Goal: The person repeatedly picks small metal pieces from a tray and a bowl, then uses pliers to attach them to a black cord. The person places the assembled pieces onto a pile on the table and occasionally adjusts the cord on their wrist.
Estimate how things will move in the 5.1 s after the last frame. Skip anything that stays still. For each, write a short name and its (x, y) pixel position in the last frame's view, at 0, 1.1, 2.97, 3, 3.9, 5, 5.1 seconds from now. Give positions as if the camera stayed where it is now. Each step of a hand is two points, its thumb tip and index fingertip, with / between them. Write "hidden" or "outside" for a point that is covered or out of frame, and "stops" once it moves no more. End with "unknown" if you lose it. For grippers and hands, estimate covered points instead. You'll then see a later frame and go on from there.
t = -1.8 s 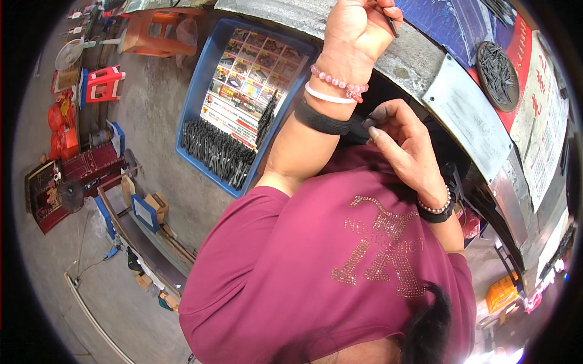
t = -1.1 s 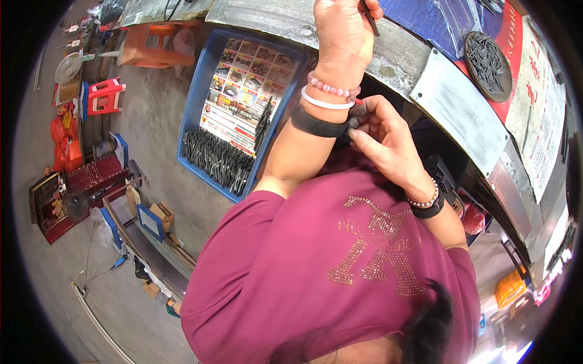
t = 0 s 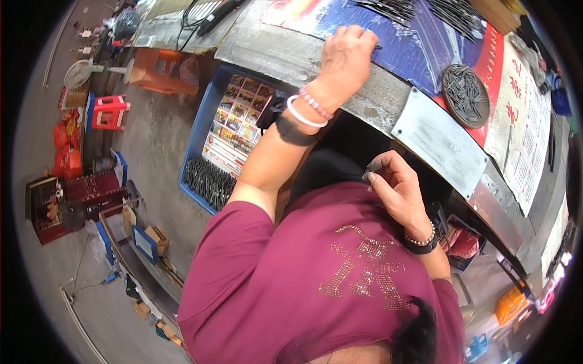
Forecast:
left hand: (366, 46)/(371, 40) (371, 121)/(376, 120) (366, 96)/(367, 97) (367, 96)/(369, 97) (393, 113)/(395, 118) (384, 106)/(386, 113) (382, 102)/(386, 111)
right hand: (372, 176)/(372, 170) (332, 185)/(314, 177) (335, 182)/(331, 178) (335, 182)/(331, 178) (317, 147)/(315, 138) (327, 178)/(323, 171) (329, 179)/(323, 172)

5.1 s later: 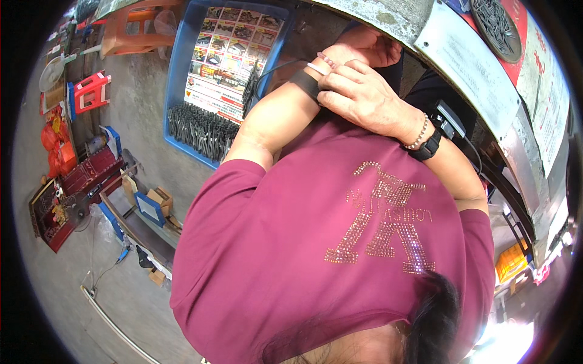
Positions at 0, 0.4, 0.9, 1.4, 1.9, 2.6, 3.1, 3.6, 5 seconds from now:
left hand: (391, 19)/(397, 29) (382, 17)/(385, 24) (348, 1)/(353, 5) (364, 10)/(370, 19) (378, 19)/(381, 22) (369, 40)/(366, 43) (361, 59)/(366, 58) (401, 149)/(412, 109) (259, 85)/(259, 76)
right hand: (334, 105)/(325, 96) (336, 114)/(325, 99) (339, 95)/(348, 97) (324, 132)/(352, 123) (325, 177)/(349, 154) (357, 75)/(368, 93) (321, 57)/(328, 60) outside/(319, 13) (471, 109)/(473, 106)

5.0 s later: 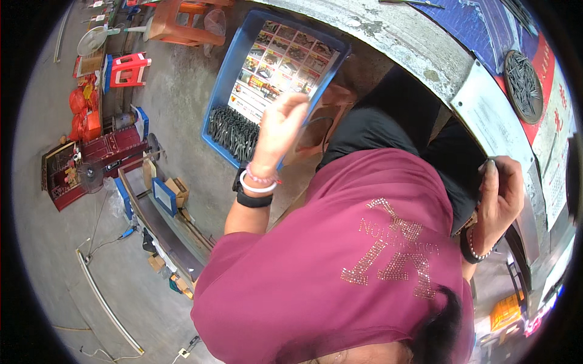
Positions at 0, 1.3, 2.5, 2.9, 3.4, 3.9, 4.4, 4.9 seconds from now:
thin black rod: hidden (278, 85) (401, 29) (463, 56) (469, 60) (446, 31) (405, 28) (398, 20)
left hand: (307, 109)/(308, 101) (267, 74)/(269, 73) outside (447, 56)/(457, 51) (444, 63)/(459, 55) (435, 43)/(439, 37) (392, 9)/(409, 11) (385, 4)/(405, 3)
right hand: (488, 164)/(490, 162) (488, 148)/(489, 144) (475, 149)/(479, 147) (518, 188)/(518, 187) (553, 170)/(555, 165) (533, 101)/(536, 83) (532, 94)/(535, 80) unknown

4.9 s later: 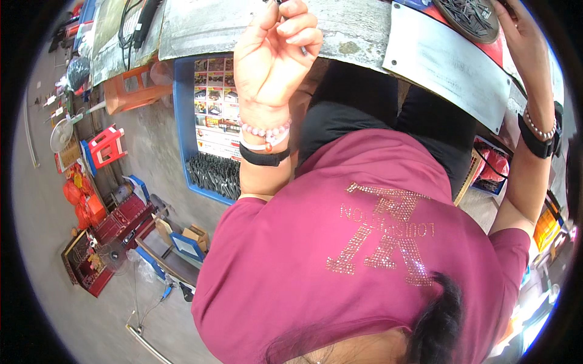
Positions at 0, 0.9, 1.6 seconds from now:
thin black rod: (283, 13) (430, 117) (432, 120)
small gray metal piece: hidden (469, 101) (457, 114)
left hand: (262, 5)/outside (411, 123)/(411, 115) (412, 127)/(411, 115)

